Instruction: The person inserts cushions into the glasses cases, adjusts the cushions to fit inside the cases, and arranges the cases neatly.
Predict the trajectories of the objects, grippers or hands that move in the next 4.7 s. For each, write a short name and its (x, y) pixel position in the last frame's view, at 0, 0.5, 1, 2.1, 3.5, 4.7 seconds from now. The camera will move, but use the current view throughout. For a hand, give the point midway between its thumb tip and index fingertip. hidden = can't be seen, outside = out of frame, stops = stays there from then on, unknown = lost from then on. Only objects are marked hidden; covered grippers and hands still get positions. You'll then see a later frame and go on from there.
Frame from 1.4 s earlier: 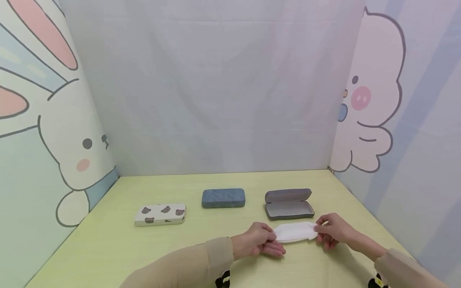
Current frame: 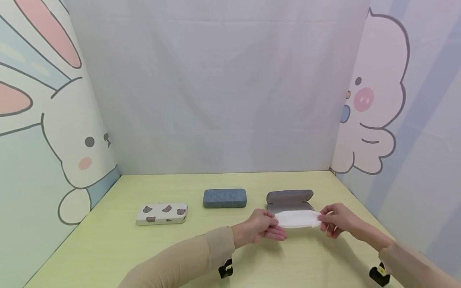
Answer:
white cloth cushion: (297, 218) (296, 212) (294, 208) (291, 207) stops
left hand: (280, 224) (279, 216) (277, 212) (275, 210) (274, 217) (274, 217)
right hand: (321, 222) (319, 215) (317, 212) (312, 210) stops

